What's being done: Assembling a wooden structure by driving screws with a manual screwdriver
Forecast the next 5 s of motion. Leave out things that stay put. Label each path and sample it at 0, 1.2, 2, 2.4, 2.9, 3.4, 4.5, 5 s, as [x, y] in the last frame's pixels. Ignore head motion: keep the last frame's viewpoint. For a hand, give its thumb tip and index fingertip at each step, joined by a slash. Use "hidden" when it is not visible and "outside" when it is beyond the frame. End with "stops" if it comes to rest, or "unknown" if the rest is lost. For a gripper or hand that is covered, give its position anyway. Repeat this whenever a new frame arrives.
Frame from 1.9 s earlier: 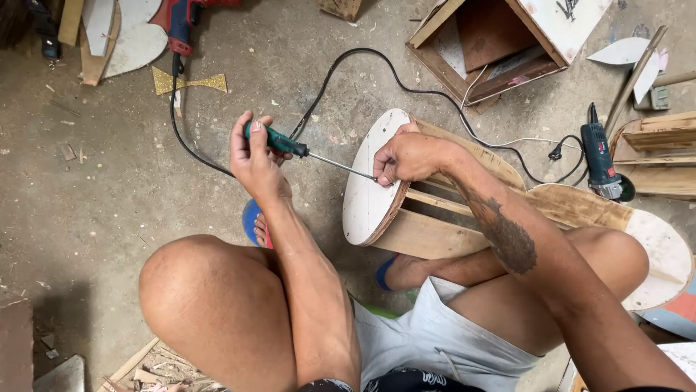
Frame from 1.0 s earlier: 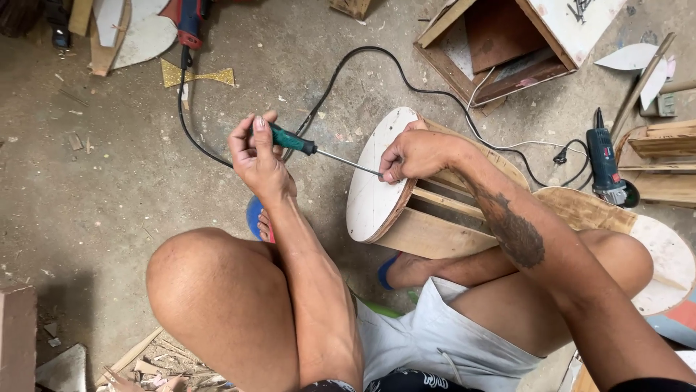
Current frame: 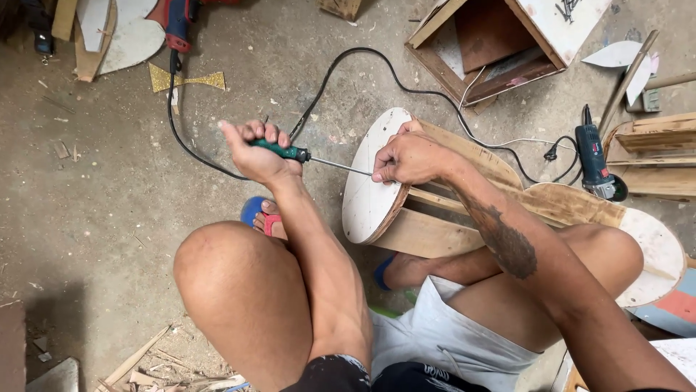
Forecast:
green-handled screwdriver: [301, 155] [299, 145] [307, 138] [302, 139] [296, 157] [296, 156] stops
left hand: [217, 125]/[246, 137] [261, 102]/[263, 116] [310, 125]/[293, 123] [286, 88]/[273, 104] [213, 120]/[239, 143] [215, 124]/[241, 139] [247, 114]/[252, 111] [213, 103]/[242, 129]
right hand: [374, 177]/[377, 179] [369, 175]/[373, 173] [401, 157]/[390, 122] [398, 158]/[385, 125] stops

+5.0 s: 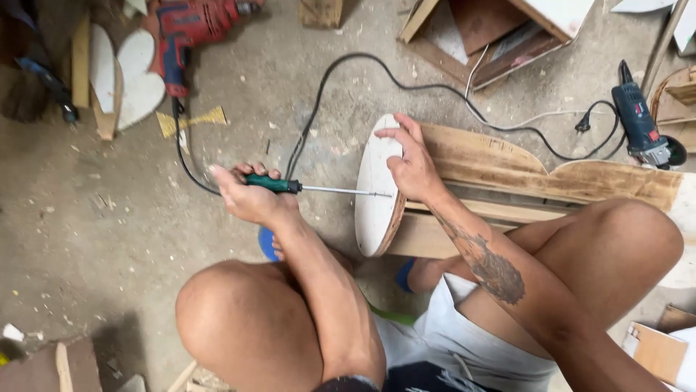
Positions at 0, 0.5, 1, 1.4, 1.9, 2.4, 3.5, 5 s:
green-handled screwdriver: [294, 186] [294, 192] [297, 184] [296, 178] [305, 187] [305, 187] [261, 189] [306, 178]
wooden slatted frame with white round ends: [524, 198] [522, 203] [524, 200] [515, 195] [515, 195] [518, 184] [516, 171] [515, 176]
left hand: [206, 165]/[237, 179] [207, 185]/[236, 204] [222, 165]/[242, 184] [230, 161]/[224, 143] [327, 228]/[291, 210] [404, 250]/[388, 206] [411, 250]/[394, 207] [405, 246]/[388, 202]
right hand: [396, 163]/[376, 135] [395, 165]/[375, 137] [396, 165]/[375, 137] [343, 156]/[324, 148] [274, 196]/[272, 192] [284, 194]/[255, 171] [256, 187]/[255, 190] [246, 171]/[249, 179]

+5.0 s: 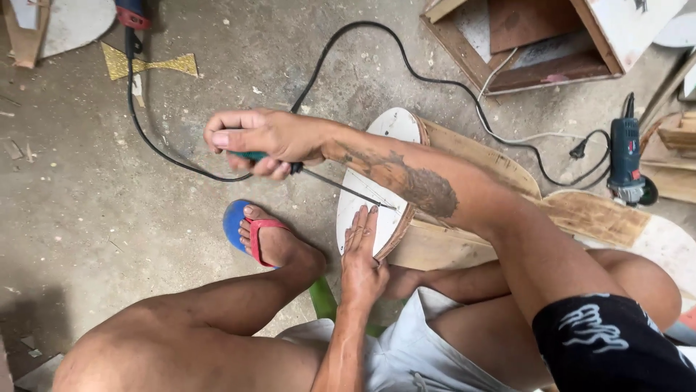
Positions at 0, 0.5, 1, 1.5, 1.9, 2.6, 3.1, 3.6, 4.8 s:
green-handled screwdriver: [296, 167] [294, 170] [295, 174] [298, 175] [291, 180] stops
wooden slatted frame with white round ends: [517, 216] [517, 218] [513, 220] [514, 223] [512, 223] [511, 226] [512, 228] [507, 227] [506, 243]
left hand: [379, 258]/[374, 208] [379, 263]/[376, 212] [373, 269]/[373, 217] [377, 267]/[375, 215] [376, 268]/[373, 215] [377, 266]/[373, 217] [377, 265]/[374, 216] [376, 266]/[373, 215] [224, 194]/[187, 179]
right hand: [216, 138]/[216, 149] [238, 141]/[210, 141] [241, 144]/[205, 154] [233, 173]/[214, 167] [231, 160]/[213, 166] [222, 177]/[212, 169] [232, 156]/[219, 163] [229, 174]/[222, 164] [260, 175]/[223, 143]

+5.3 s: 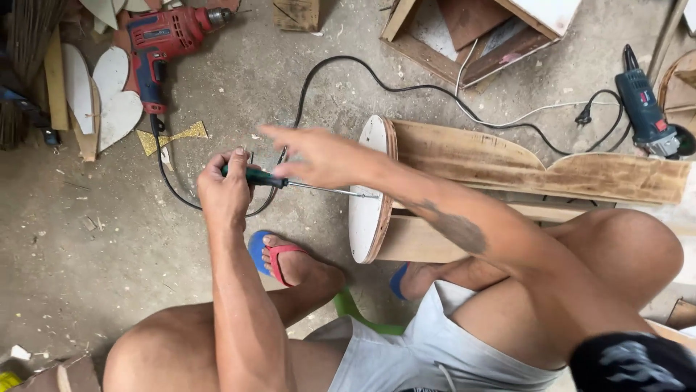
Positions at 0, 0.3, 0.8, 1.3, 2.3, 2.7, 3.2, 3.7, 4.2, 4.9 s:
wooden slatted frame with white round ends: [522, 196] [525, 192] [517, 198] [517, 197] [519, 194] [516, 194] [518, 193] [543, 189] [543, 190] [586, 196]
metal screw: [371, 196] [362, 170] [360, 195] [358, 199] [362, 194] [362, 195] [362, 190] [360, 183] [352, 184] [355, 180]
left hand: [236, 151]/[244, 158] [215, 148]/[232, 161] [208, 155]/[223, 165] [220, 154]/[236, 152] [202, 152]/[225, 165] [221, 167]/[234, 168] [202, 178]/[223, 181] [220, 151]/[242, 158] [221, 158]/[226, 155] [238, 156]/[224, 146]
right hand: [279, 168]/[260, 124] [402, 204]/[396, 176] [390, 205]/[390, 200] [392, 202]/[393, 197] [380, 221]/[397, 200] [379, 223]/[396, 199] [378, 222]/[394, 198] [377, 218]/[392, 191] [377, 220]/[391, 191] [390, 214]/[411, 155]

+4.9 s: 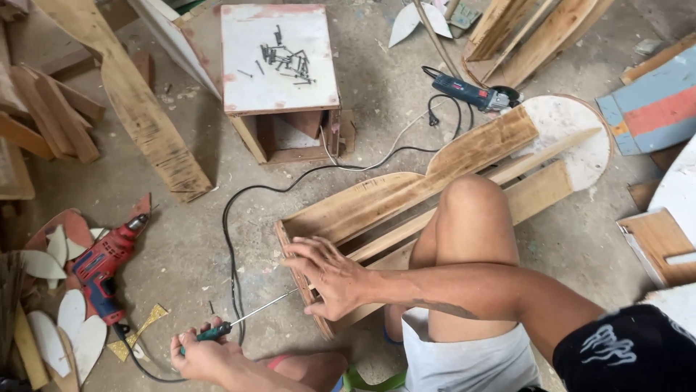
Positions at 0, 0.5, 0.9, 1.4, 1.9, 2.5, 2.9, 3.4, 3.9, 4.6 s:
green-handled screwdriver: [225, 328] [222, 335] [233, 335] [226, 338] [227, 335] [231, 331] [239, 334] [239, 338] [231, 342] [232, 351]
wooden slatted frame with white round ends: [440, 199] [441, 210] [412, 219] [375, 242] [359, 249] [408, 230] [431, 225] [446, 220] [454, 229] [390, 238]
metal screw: [295, 291] hidden hidden hidden hidden hidden hidden hidden hidden [300, 306]
left hand: [186, 336]/[173, 336] [168, 344]/[168, 346] [170, 347]/[182, 348] [157, 374]/[179, 359] [157, 360]/[181, 355] [161, 348]/[185, 339] [173, 348]/[193, 355] [174, 354]/[190, 358] [167, 358]/[178, 349] [176, 374]/[181, 367]
right hand: [311, 308]/[286, 262] [291, 319]/[294, 302] [291, 312]/[298, 295] [297, 314]/[300, 296] [293, 314]/[296, 300] [299, 325]/[304, 311] [308, 321]/[314, 311] [304, 324]/[312, 311] [299, 346]/[296, 319] [319, 345]/[274, 267]

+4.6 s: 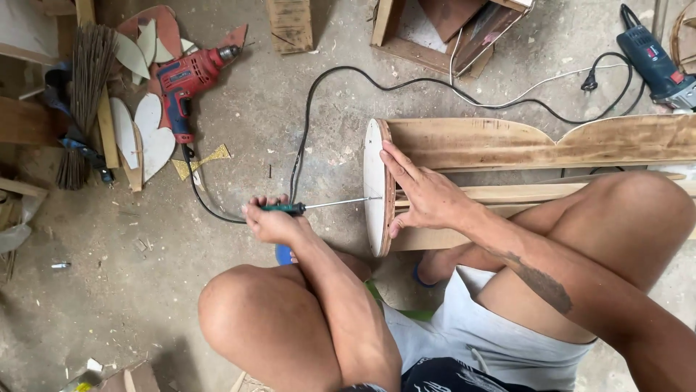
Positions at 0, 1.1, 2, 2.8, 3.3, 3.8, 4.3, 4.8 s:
green-handled screwdriver: [298, 208] [294, 194] [291, 193] [294, 195] [296, 202] [300, 197] [301, 195] [298, 203]
wooden slatted frame with white round ends: [535, 181] [542, 168] [549, 180] [552, 170] [548, 167] [542, 163] [537, 164] [538, 171]
metal screw: [375, 198] [370, 202] [357, 210] [365, 209] [365, 211] [374, 211] [381, 206] [369, 207]
left hand: [245, 203]/[251, 200] [233, 176]/[249, 185] [253, 169]/[252, 172] [253, 171]/[249, 176] [246, 183]/[260, 186] [245, 175]/[259, 188] [241, 178]/[255, 186] [246, 187]/[256, 194]
right hand: [393, 244]/[382, 150] [404, 201]/[396, 183] [395, 207]/[397, 198] [391, 243]/[403, 189] [391, 240]/[406, 189] [392, 235]/[405, 191] [392, 240]/[405, 194] [368, 155]/[372, 129]

